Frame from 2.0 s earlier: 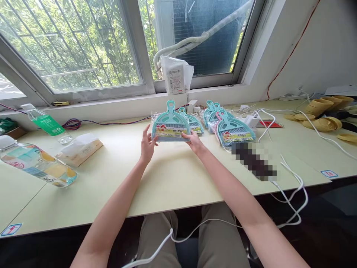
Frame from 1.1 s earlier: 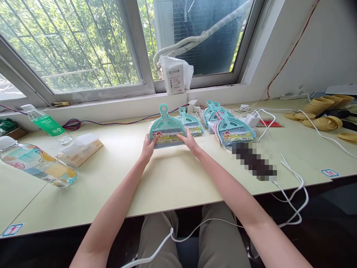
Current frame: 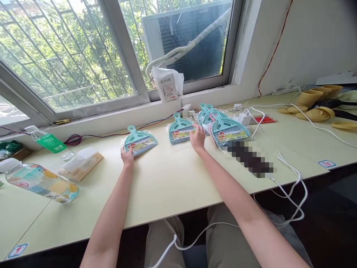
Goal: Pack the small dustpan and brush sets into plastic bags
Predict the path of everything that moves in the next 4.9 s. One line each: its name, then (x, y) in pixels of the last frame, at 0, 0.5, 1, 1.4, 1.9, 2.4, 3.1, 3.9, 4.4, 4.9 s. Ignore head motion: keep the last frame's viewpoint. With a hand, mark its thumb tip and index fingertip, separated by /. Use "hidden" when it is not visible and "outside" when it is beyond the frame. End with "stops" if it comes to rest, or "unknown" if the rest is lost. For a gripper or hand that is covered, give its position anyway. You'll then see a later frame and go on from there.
bagged teal dustpan and brush set: (147, 137) (146, 135) (135, 136) stops
teal dustpan: (181, 130) (182, 131) (180, 131) (175, 129) (156, 144) (155, 139) (159, 146) (158, 148) (162, 144) (161, 141)
small teal brush: (180, 127) (182, 128) (180, 128) (175, 126) (153, 141) (152, 137) (156, 144) (154, 147) (159, 144) (158, 140)
colorful paper label card: (182, 135) (182, 136) (180, 136) (176, 134) (159, 149) (160, 144) (164, 150) (165, 151) (168, 146) (168, 144)
clear plastic bag: (181, 131) (182, 131) (180, 131) (175, 130) (155, 149) (154, 142) (155, 146) (145, 151) (135, 151) (115, 157)
right hand: (191, 131)/(191, 126) (196, 135)/(197, 129) (193, 134)/(193, 132) (190, 133)/(187, 130) (175, 139)/(172, 133) (167, 144)/(168, 147) (168, 145)/(171, 140) (169, 145)/(169, 139) (173, 141)/(173, 137) (173, 140)/(172, 135)

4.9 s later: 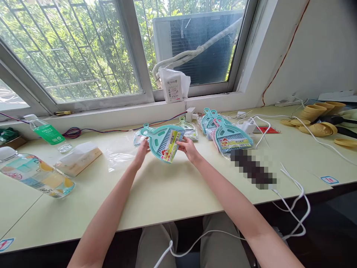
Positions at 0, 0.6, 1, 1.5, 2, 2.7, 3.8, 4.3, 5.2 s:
teal dustpan: (165, 142) (167, 159) (172, 161) (165, 155) (158, 161) (169, 161) (169, 161) (158, 148) (154, 147)
small teal brush: (162, 141) (166, 155) (169, 157) (192, 145) (188, 156) (169, 157) (169, 158) (158, 145) (154, 143)
colorful paper label card: (171, 146) (200, 154) (193, 170) (193, 170) (193, 170) (193, 170) (193, 170) (191, 167) (181, 149)
left hand: (146, 141)/(147, 138) (158, 147)/(161, 149) (164, 147)/(166, 152) (156, 145)/(158, 149) (150, 150)/(150, 151) (161, 148)/(165, 149) (165, 154)/(166, 154) (154, 146)/(154, 146) (152, 144)/(151, 143)
right hand: (177, 142)/(176, 137) (198, 140)/(198, 140) (168, 149)/(171, 152) (188, 132)/(183, 141) (188, 144)/(188, 144) (173, 147)/(174, 145) (175, 142)/(173, 145) (183, 159)/(182, 154) (179, 144)/(181, 146)

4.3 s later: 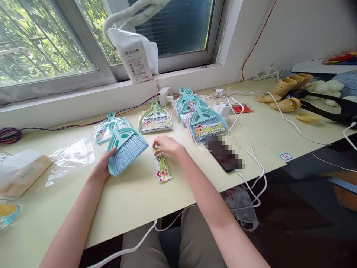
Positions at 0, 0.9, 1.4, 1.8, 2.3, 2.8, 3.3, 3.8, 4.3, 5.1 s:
teal dustpan: (126, 147) (120, 146) (125, 144) (133, 148) (128, 149) (120, 145) (130, 142) (135, 141) (132, 138) (127, 150)
small teal brush: (124, 144) (120, 142) (124, 140) (131, 143) (125, 145) (116, 142) (125, 140) (131, 139) (127, 135) (122, 149)
colorful paper label card: (162, 166) (149, 147) (139, 146) (136, 150) (128, 156) (121, 153) (131, 149) (137, 147) (134, 144) (129, 156)
clear plastic bag: (71, 159) (71, 159) (71, 159) (71, 159) (71, 159) (71, 159) (71, 159) (67, 159) (81, 139) (86, 143)
left hand: (118, 147)/(121, 145) (116, 144)/(115, 141) (122, 145)/(119, 140) (121, 150)/(125, 142) (124, 156)/(122, 144) (119, 153)/(117, 142) (103, 147)/(107, 143) (88, 161)/(88, 158) (87, 149)/(91, 146) (91, 151)/(94, 148)
right hand: (155, 156)/(154, 150) (149, 139)/(153, 140) (142, 140)/(144, 139) (146, 141)/(146, 139) (142, 145)/(145, 145) (133, 145)/(139, 139) (135, 148)/(141, 142) (139, 145)/(144, 140) (138, 143)/(142, 137) (135, 152)/(136, 145)

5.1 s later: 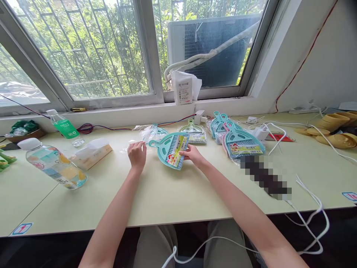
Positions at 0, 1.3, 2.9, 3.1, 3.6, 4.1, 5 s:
teal dustpan: (172, 149) (174, 143) (172, 142) (178, 142) (172, 148) (172, 148) (177, 144)
small teal brush: (168, 147) (171, 140) (169, 139) (175, 139) (169, 142) (170, 142) (174, 140)
clear plastic bag: (142, 138) (161, 131) (161, 136) (167, 136) (165, 144) (164, 147) (172, 142)
left hand: (145, 145)/(146, 143) (160, 142)/(149, 132) (146, 142)/(158, 137) (152, 140)/(147, 134) (169, 150)/(168, 147) (168, 154)/(174, 145) (172, 155)/(178, 144)
right hand: (179, 152)/(179, 147) (176, 149)/(178, 148) (175, 149)/(177, 147) (179, 148)/(182, 147) (171, 155)/(174, 152) (170, 156)/(174, 154) (176, 149)/(179, 148)

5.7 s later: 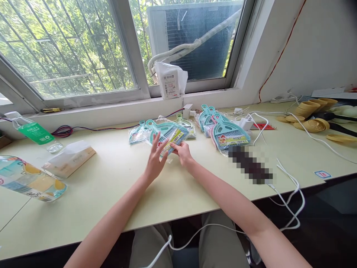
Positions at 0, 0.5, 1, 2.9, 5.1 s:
teal dustpan: (170, 137) (172, 134) (161, 138) (152, 142) (164, 137)
small teal brush: (167, 133) (170, 130) (158, 134) (150, 137) (164, 132)
colorful paper label card: (174, 140) (175, 138) (165, 143) (157, 147) (165, 142)
clear plastic bag: (166, 136) (171, 135) (158, 138) (149, 143) (165, 138)
left hand: (163, 150)/(164, 139) (173, 154)/(176, 147) (129, 139)/(151, 134) (141, 137)/(154, 134) (158, 155)/(157, 142)
right hand: (169, 143)/(172, 142) (173, 141)/(176, 140) (165, 144)/(167, 142) (159, 149)/(159, 147) (179, 138)/(178, 131)

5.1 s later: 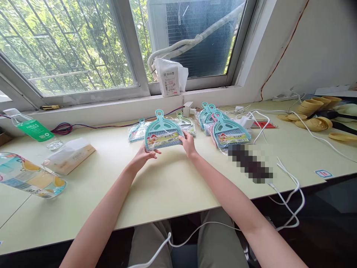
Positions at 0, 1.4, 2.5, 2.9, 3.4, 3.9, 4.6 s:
teal dustpan: (163, 134) (142, 128) stops
small teal brush: (163, 130) (142, 124) stops
colorful paper label card: (165, 139) (143, 133) stops
clear plastic bag: (163, 135) (142, 128) stops
bagged green dustpan and brush set: (185, 125) (185, 125) (183, 127) (186, 128) (173, 128) (152, 141) (156, 140)
left hand: (158, 153)/(157, 140) (133, 134)/(127, 135) (170, 140)/(174, 129) (179, 140)/(183, 144) (152, 136)/(155, 133) (144, 140)/(145, 137) (138, 138)/(148, 137)
right hand: (179, 136)/(178, 129) (190, 134)/(193, 127) (193, 132)/(189, 130) (193, 131)/(196, 128) (189, 128)/(188, 122) (164, 140)/(162, 149) (166, 143)/(168, 140)

